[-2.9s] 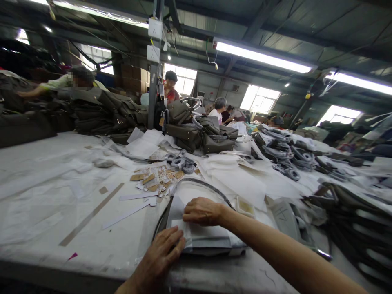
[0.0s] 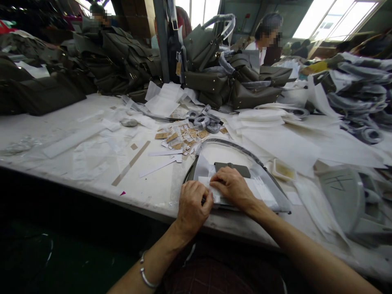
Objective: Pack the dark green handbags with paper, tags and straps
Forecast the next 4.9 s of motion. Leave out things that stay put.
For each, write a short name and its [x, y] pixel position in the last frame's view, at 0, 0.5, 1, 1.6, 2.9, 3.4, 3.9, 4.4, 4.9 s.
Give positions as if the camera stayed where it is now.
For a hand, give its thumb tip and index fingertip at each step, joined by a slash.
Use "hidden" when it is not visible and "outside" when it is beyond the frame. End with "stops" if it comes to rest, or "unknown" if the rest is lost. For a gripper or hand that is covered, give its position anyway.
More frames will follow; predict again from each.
dark green handbag wrapped in white paper: [236, 183] [236, 183] [236, 183] [236, 183] [236, 183] [236, 183] [236, 183] [236, 183] [234, 196]
strip of clear tape: [209, 186] [213, 185] [217, 181] [217, 181] hidden hidden hidden hidden hidden
strip of clear tape: hidden hidden hidden [380, 204] [211, 194] [209, 184] [204, 178] [213, 187] [213, 196]
left hand: [210, 190]/[209, 199] [220, 205]/[223, 195] [219, 204]/[222, 195] [218, 206]/[221, 194] [213, 202]/[220, 193] unknown
right hand: [212, 182]/[213, 184] [213, 181]/[214, 184] [289, 174]/[288, 173] [387, 207]/[384, 214] [220, 192]/[220, 190] [214, 186]/[213, 181] [207, 175]/[202, 166] [217, 189]/[211, 188] [221, 230]/[210, 191]

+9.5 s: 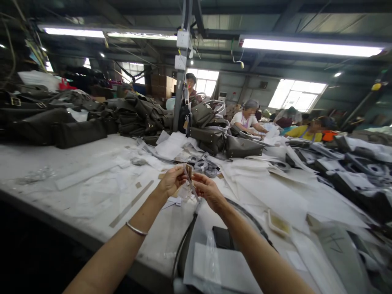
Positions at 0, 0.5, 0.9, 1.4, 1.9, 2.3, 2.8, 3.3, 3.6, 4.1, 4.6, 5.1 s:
brown and white hang tag set: [190, 179] [192, 182] [194, 188] [197, 195] [201, 203] [202, 207] [207, 206] [215, 194] [224, 198] [237, 211] [222, 205] [219, 210]
left hand: [187, 167]/[186, 168] [188, 169]/[185, 170] [179, 169]/[178, 169] [198, 191]/[202, 187] [202, 187]/[203, 191] [207, 187]/[204, 194] [210, 187]/[206, 192] [226, 198]/[225, 189] [224, 200]/[226, 204] [226, 211]/[224, 210] [212, 198]/[211, 200] [229, 208]/[228, 196]
right hand: [193, 184]/[192, 176] [192, 184]/[193, 191] [196, 181]/[195, 185] [197, 185]/[199, 183] [199, 195]/[200, 184] [206, 195]/[205, 196] [209, 189]/[208, 192] [215, 190]/[214, 191] [224, 189]/[224, 192] [231, 190]/[232, 193] [232, 199]/[235, 202] [221, 201]/[228, 203]

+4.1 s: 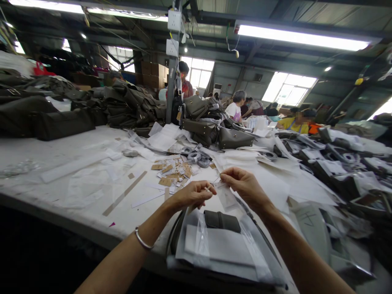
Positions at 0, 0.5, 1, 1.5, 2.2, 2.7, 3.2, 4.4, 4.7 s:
brown and white hang tag set: [225, 195] [212, 191] [210, 195] [212, 203] [230, 206] [201, 206] [200, 201] [198, 194] [192, 196]
left hand: [215, 195]/[214, 195] [202, 184]/[202, 186] [218, 192]/[217, 182] [218, 196]/[215, 193] [216, 194]/[219, 198] [192, 195]/[193, 197] [188, 194]/[190, 197] [188, 184]/[185, 189] [185, 179]/[185, 186]
right hand: [220, 176]/[221, 179] [221, 184]/[224, 188] [211, 186]/[217, 188] [213, 187]/[216, 190] [223, 178]/[219, 173] [200, 202]/[198, 203] [190, 194]/[194, 196] [197, 191]/[197, 192] [187, 185]/[189, 190]

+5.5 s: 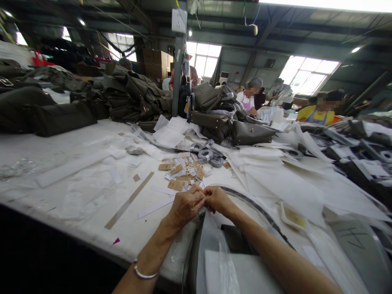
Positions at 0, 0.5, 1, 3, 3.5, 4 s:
brown and white hang tag set: [206, 206] [202, 204] [201, 199] [210, 211] stops
left hand: [205, 199]/[207, 202] [203, 196]/[203, 197] [199, 189]/[192, 191] unknown
right hand: [201, 201]/[202, 199] [202, 195]/[206, 194] [210, 205]/[209, 203] unknown

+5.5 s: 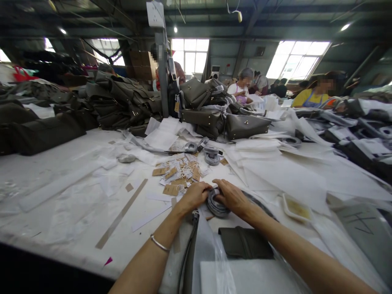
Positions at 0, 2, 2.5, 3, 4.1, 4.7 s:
short brown tape strip: [176, 229] hidden hidden [164, 201] [220, 196] [219, 197]
left hand: [207, 192]/[214, 190] [215, 194]/[212, 190] [213, 196]/[213, 192] [216, 194]/[213, 189] [212, 191]/[213, 188] [213, 190]/[215, 187]

